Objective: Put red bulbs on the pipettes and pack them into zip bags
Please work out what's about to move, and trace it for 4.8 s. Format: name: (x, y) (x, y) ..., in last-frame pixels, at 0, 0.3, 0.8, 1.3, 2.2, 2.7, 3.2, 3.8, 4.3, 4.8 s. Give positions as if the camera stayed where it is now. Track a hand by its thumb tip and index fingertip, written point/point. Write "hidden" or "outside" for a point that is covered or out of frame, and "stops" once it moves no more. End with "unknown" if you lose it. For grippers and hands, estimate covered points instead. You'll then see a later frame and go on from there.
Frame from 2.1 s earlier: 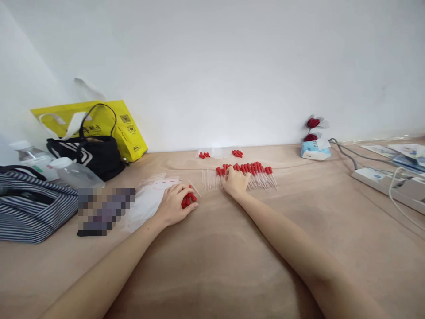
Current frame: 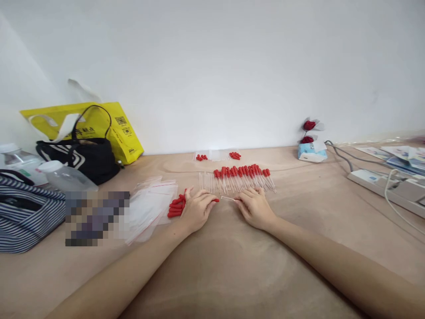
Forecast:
red rubber bulb: (214, 201) (214, 201) (213, 204) (214, 207) (216, 208) (217, 203) (215, 207) (232, 172) hidden hidden
clear glass pipette: (229, 199) (228, 201) (226, 204) (227, 206) (227, 208) (231, 203) (228, 207) (235, 181) hidden hidden
left hand: (214, 201)/(218, 202) (214, 201)/(218, 202) (215, 203)/(217, 205) (217, 206)/(218, 208) (219, 208)/(219, 211) (217, 207)/(218, 201) (217, 207)/(218, 209) (193, 206)/(193, 200) (191, 208)/(186, 202) (192, 208)/(192, 196)
right hand: (237, 201)/(235, 204) (234, 203)/(232, 205) (231, 208)/(227, 206) (235, 207)/(230, 209) (230, 208)/(229, 210) (234, 203)/(232, 206) (230, 205)/(229, 210) (232, 176)/(232, 178) (219, 178)/(221, 180) (213, 183)/(216, 184)

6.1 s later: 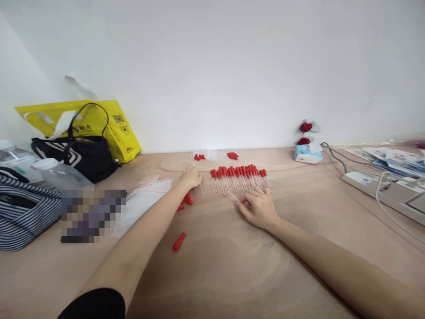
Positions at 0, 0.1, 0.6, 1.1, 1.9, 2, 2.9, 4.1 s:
red rubber bulb: (179, 241) (185, 243) (210, 231) (211, 213) (209, 204) (209, 205) (211, 214) (214, 175)
clear glass pipette: (235, 198) (234, 197) (236, 198) (234, 197) (223, 206) (223, 206) (221, 213) (217, 186)
left hand: (201, 176)/(197, 173) (206, 176)/(202, 173) (213, 206)/(211, 201) (215, 214)/(216, 214) (213, 208)/(210, 205) (213, 208)/(213, 202) (216, 215)/(217, 217) (193, 211)/(191, 203)
right hand: (239, 203)/(244, 206) (239, 203)/(244, 206) (239, 203)/(243, 206) (240, 201)/(237, 201) (233, 210)/(229, 210) (233, 211)/(228, 210) (236, 213)/(228, 214) (224, 182)/(223, 178)

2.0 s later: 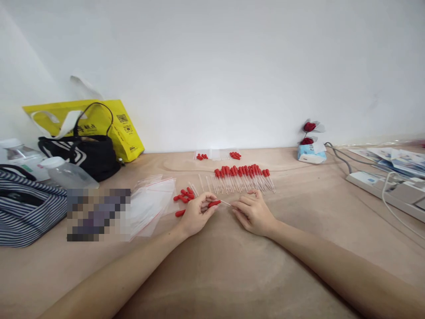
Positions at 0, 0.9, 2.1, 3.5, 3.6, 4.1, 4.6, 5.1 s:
red rubber bulb: (214, 204) (216, 213) (217, 174) (200, 179) stops
clear glass pipette: (229, 205) (228, 211) (222, 185) (214, 188) stops
red rubber bulb: (181, 213) (181, 213) hidden (215, 203) (217, 201) (216, 201) (214, 204) (218, 209)
clear glass pipette: hidden hidden hidden (235, 200) (237, 201) (230, 201) (226, 204) (229, 208)
left hand: (217, 207)/(217, 201) (220, 214)/(221, 216) (197, 210)/(195, 202) (217, 204)/(219, 204) (219, 203)/(221, 203) (218, 202)/(220, 202) (218, 203)/(218, 203) (222, 210)/(221, 212)
right hand: (237, 210)/(232, 209) (240, 212)/(232, 213) (227, 181)/(226, 177) (247, 200)/(244, 203) (249, 203)/(241, 201) (243, 206)/(232, 202) (235, 211)/(230, 211) (241, 207)/(234, 209)

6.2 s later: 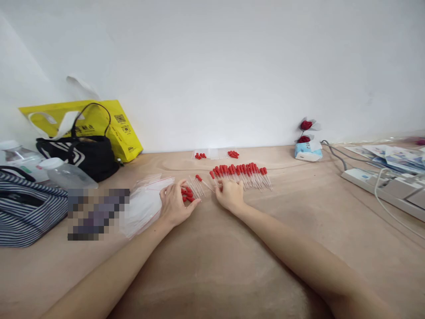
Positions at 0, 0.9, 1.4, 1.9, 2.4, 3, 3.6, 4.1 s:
red rubber bulb: (199, 178) (208, 176) stops
red rubber bulb: hidden (187, 198) (191, 192) (188, 189) (205, 203) (209, 207) (213, 201) (214, 204)
clear glass pipette: hidden hidden (201, 186) (201, 189) (232, 202) (226, 209) (226, 200) (225, 204)
left hand: (198, 199)/(189, 182) (193, 200)/(193, 200) (194, 194)/(195, 194) (191, 190)/(193, 188) (205, 205)/(213, 199) (216, 204)/(216, 204) (216, 201)/(217, 200) (217, 204)/(218, 206)
right hand: (218, 187)/(218, 186) (211, 183)/(214, 187) (202, 190)/(206, 191) (208, 189)/(209, 192) (247, 200)/(250, 202) (232, 208)/(232, 208) (233, 201)/(232, 203) (232, 207)/(225, 207)

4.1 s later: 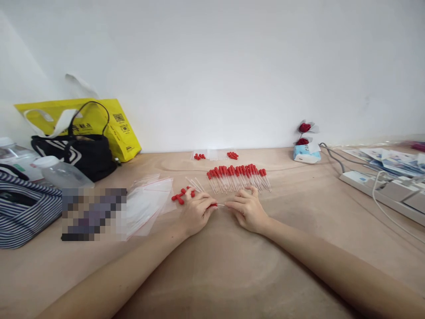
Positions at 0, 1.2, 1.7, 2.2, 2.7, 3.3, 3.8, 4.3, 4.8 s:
red rubber bulb: (212, 205) (215, 209) (221, 179) hidden hidden hidden hidden hidden hidden
clear glass pipette: (224, 205) (225, 208) (224, 188) hidden hidden hidden hidden hidden hidden
red rubber bulb: hidden hidden hidden hidden (181, 197) (194, 195) (213, 209) (213, 206) (214, 202)
clear glass pipette: hidden hidden hidden hidden (204, 187) (235, 202) (231, 206) (232, 202) (228, 203)
left hand: (216, 205)/(217, 207) (219, 210)/(220, 210) (194, 198)/(191, 187) (190, 202)/(188, 198) (188, 202)/(186, 196) (195, 198)/(197, 199) (213, 212)/(214, 208) (215, 207)/(216, 207) (216, 205)/(216, 203)
right hand: (231, 208)/(224, 208) (229, 210)/(224, 209) (221, 186)/(220, 183) (214, 179)/(214, 181) (211, 185)/(212, 184) (242, 202)/(242, 205) (238, 210)/(236, 207) (237, 203)/(238, 206) (231, 206)/(229, 206)

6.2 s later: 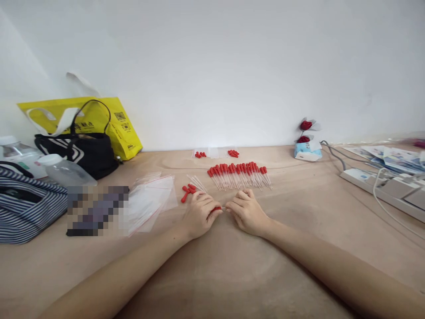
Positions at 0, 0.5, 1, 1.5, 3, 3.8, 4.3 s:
red rubber bulb: (216, 209) (209, 190) (206, 173) stops
clear glass pipette: (226, 209) (223, 198) (211, 183) hidden hidden hidden hidden
red rubber bulb: hidden hidden (184, 198) (185, 194) (212, 201) (213, 203) (217, 210)
clear glass pipette: hidden hidden hidden (201, 185) (231, 198) (225, 205) (227, 210)
left hand: (221, 210)/(220, 211) (207, 195)/(205, 185) (190, 195)/(184, 193) (185, 196)/(185, 193) (214, 202)/(216, 202) (216, 203)/(218, 204) (220, 212)/(222, 214)
right hand: (229, 209)/(226, 211) (229, 201)/(226, 202) (208, 180)/(209, 181) (202, 187)/(206, 188) (237, 199)/(239, 203) (231, 209)/(228, 210) (233, 210)/(231, 212)

